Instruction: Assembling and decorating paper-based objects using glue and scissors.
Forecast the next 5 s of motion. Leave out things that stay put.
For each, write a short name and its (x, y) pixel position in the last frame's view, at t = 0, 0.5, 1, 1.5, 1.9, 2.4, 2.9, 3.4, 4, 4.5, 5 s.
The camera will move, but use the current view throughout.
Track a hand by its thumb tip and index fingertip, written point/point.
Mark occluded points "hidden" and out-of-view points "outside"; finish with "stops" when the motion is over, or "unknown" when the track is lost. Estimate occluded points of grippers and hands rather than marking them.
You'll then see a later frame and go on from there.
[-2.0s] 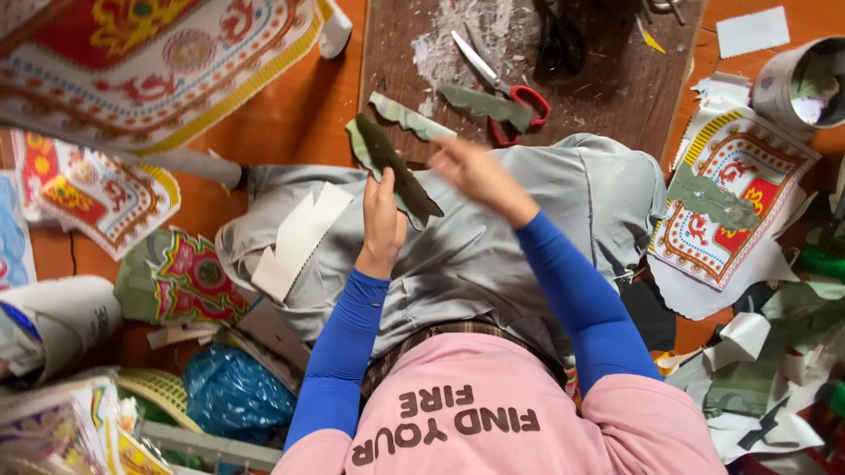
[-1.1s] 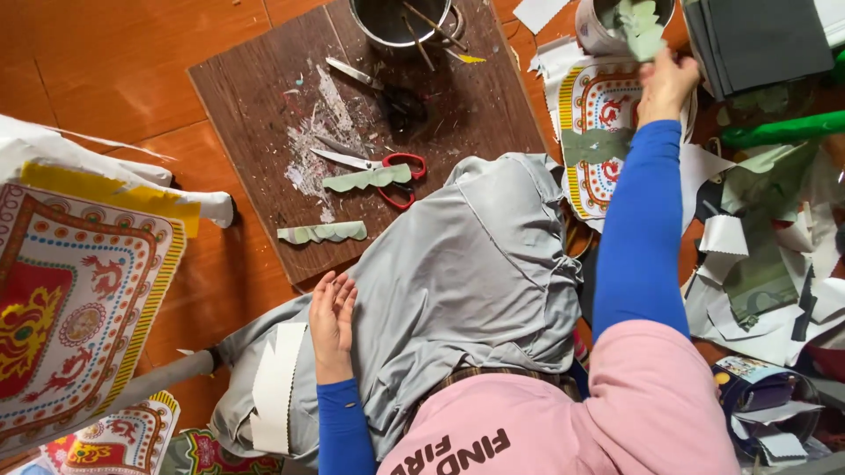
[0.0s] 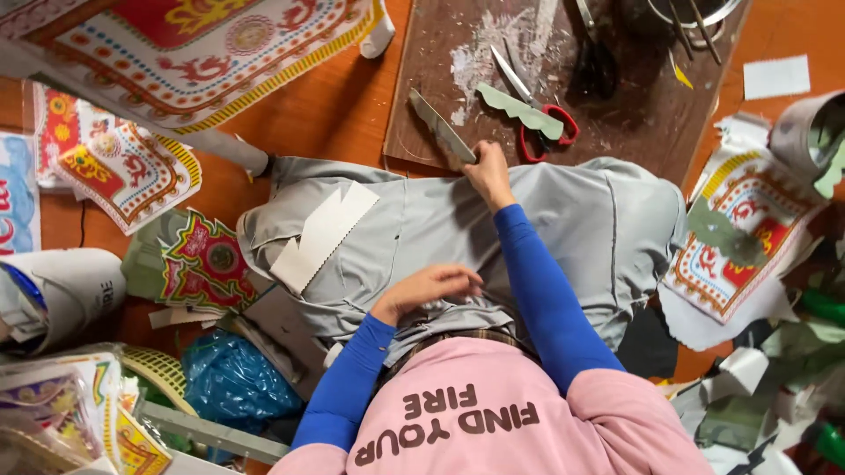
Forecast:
red-handled scissors: (535, 108) (535, 108) (524, 101) (566, 101) (443, 235) (402, 261) (404, 257) (385, 263) (393, 207) (391, 191) (340, 223)
folded green scalloped paper strip: (442, 128) (398, 172) (399, 175) (352, 145) (361, 170) (347, 181) (341, 188) (330, 194) (343, 201) (386, 213) (249, 240)
left hand: (467, 281)/(478, 285) (407, 173)/(412, 168) (408, 185)/(408, 177) (342, 162)/(360, 179) (340, 187)/(353, 193) (326, 205)/(336, 215) (307, 213)/(324, 221) (310, 227)/(322, 226) (310, 233)/(329, 233) (365, 235)/(355, 235) (276, 268)/(254, 255)
right hand: (466, 158)/(477, 149) (486, 174)/(483, 165) (533, 133)/(551, 111) (574, 126)/(590, 96) (438, 249)/(437, 229) (392, 280)/(391, 261) (410, 280)/(381, 258) (378, 292)/(377, 268) (371, 255)/(370, 226) (372, 230)/(375, 197) (334, 251)/(332, 218)

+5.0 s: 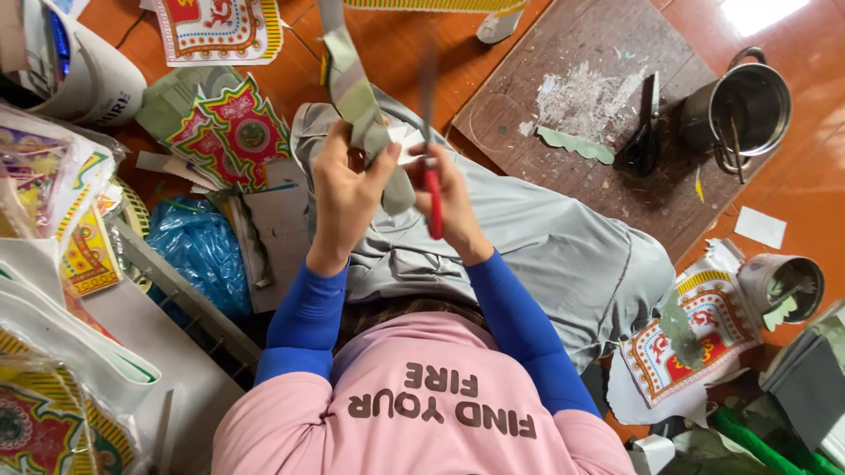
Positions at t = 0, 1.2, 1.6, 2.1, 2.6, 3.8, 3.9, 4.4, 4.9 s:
red-handled scissors: (429, 158) (408, 200) (409, 196) (405, 197) (387, 164) (384, 153) (382, 150) (428, 126) (479, 130)
folded green scalloped paper strip: (366, 116) (391, 152) (384, 156) (389, 149) (348, 165) (320, 154) (327, 179) (359, 172) (404, 179)
left hand: (395, 144)/(382, 123) (374, 124)/(380, 139) (364, 122)/(370, 138) (377, 132)/(376, 145) (330, 138)/(334, 154) (327, 134)/(323, 151) (320, 137)/(333, 140) (363, 182)/(370, 163) (411, 187)/(404, 183)
right hand: (409, 178)/(427, 149) (397, 215)/(404, 212) (409, 224)/(394, 192) (401, 221)/(397, 203) (371, 197)/(370, 169) (364, 184)/(376, 156) (360, 174)/(376, 143) (394, 158)/(411, 115) (430, 154)/(452, 119)

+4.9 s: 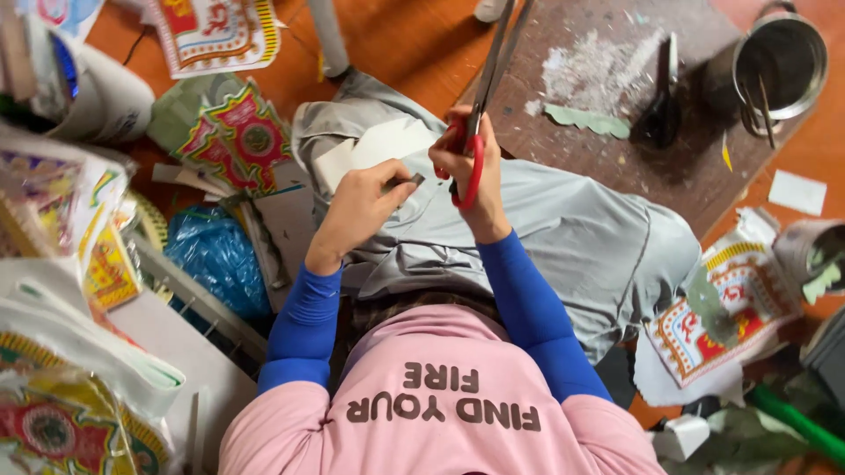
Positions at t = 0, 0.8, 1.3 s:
red-handled scissors: (474, 125) (705, 246) (775, 261)
folded green scalloped paper strip: (407, 181) (498, 209) (648, 228)
left hand: (414, 188)/(407, 184) (503, 181)/(506, 174) (627, 203)/(645, 191)
right hand: (430, 153)/(450, 115) (684, 261)/(698, 261) (638, 249)/(640, 238)

